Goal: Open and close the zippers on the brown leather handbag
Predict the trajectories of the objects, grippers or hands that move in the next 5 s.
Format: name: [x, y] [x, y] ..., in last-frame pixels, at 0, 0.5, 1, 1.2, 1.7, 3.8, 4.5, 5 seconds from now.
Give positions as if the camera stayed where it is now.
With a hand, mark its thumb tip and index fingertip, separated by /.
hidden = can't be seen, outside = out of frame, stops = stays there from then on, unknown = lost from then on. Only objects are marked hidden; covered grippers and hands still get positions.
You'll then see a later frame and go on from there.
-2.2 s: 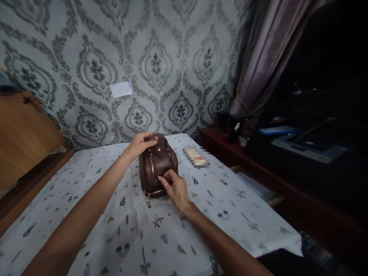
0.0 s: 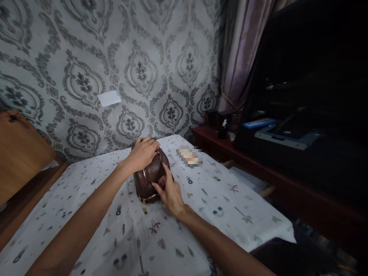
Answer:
left hand: [155, 152]/[157, 151] [156, 151]/[158, 153] [156, 154]/[157, 156] [157, 154]/[158, 156] [157, 155]/[157, 156] [154, 175]/[164, 172] [140, 147]/[142, 151] [142, 152]/[140, 154]
right hand: [155, 182]/[163, 163] [155, 183]/[160, 163] [161, 177]/[161, 164] [168, 173]/[163, 163] [167, 173]/[163, 163] [153, 183]/[146, 179] [150, 191]/[139, 180] [151, 191]/[140, 181]

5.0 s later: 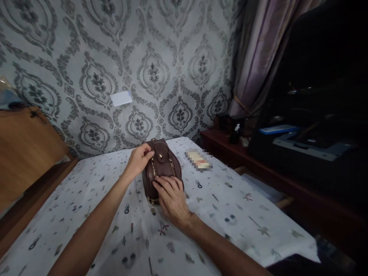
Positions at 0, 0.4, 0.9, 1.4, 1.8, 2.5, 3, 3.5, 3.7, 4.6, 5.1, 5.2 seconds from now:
left hand: [153, 153]/[151, 155] [153, 153]/[151, 157] [154, 158]/[152, 160] [154, 159]/[153, 162] [154, 160]/[154, 162] [152, 159]/[152, 162] [152, 160]/[152, 162] [153, 162]/[152, 165] [153, 163]/[152, 166] [154, 167]/[154, 170] [155, 173]/[155, 175] [165, 183]/[167, 187]
right hand: [161, 193]/[151, 182] [162, 192]/[151, 181] [167, 186]/[156, 177] [170, 158]/[168, 159] [170, 158]/[169, 157] [159, 180]/[153, 193] [159, 179]/[152, 190] [160, 179]/[153, 189] [159, 179]/[152, 189] [159, 179]/[153, 189] [160, 180]/[155, 192] [160, 183]/[161, 196]

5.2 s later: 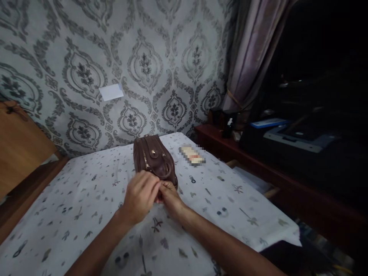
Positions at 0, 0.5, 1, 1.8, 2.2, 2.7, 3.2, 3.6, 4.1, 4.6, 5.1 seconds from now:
left hand: [158, 180]/[160, 183] [161, 165]/[162, 152] [162, 153]/[162, 155] [164, 157]/[163, 161] [165, 160]/[163, 164] [166, 162]/[163, 167] [164, 162]/[164, 165] [161, 163]/[165, 165] [162, 163]/[164, 166] [160, 167]/[164, 168] [164, 184]/[159, 192]
right hand: [154, 180]/[155, 193] [166, 173]/[159, 190] [166, 172]/[161, 184] [166, 170]/[160, 183] [166, 171]/[160, 184] [166, 172]/[160, 184] [164, 173]/[159, 185] [169, 167]/[161, 185] [169, 168]/[160, 186] [167, 170]/[160, 186] [168, 171]/[164, 190]

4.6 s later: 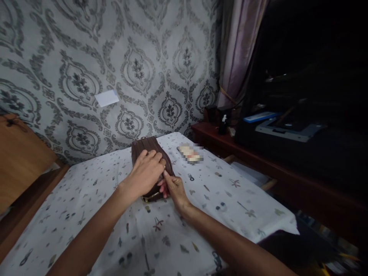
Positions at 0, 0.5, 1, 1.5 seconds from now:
left hand: [156, 167]/[161, 168] [161, 183]/[157, 192] [140, 173]/[145, 165] [141, 166]/[144, 167]

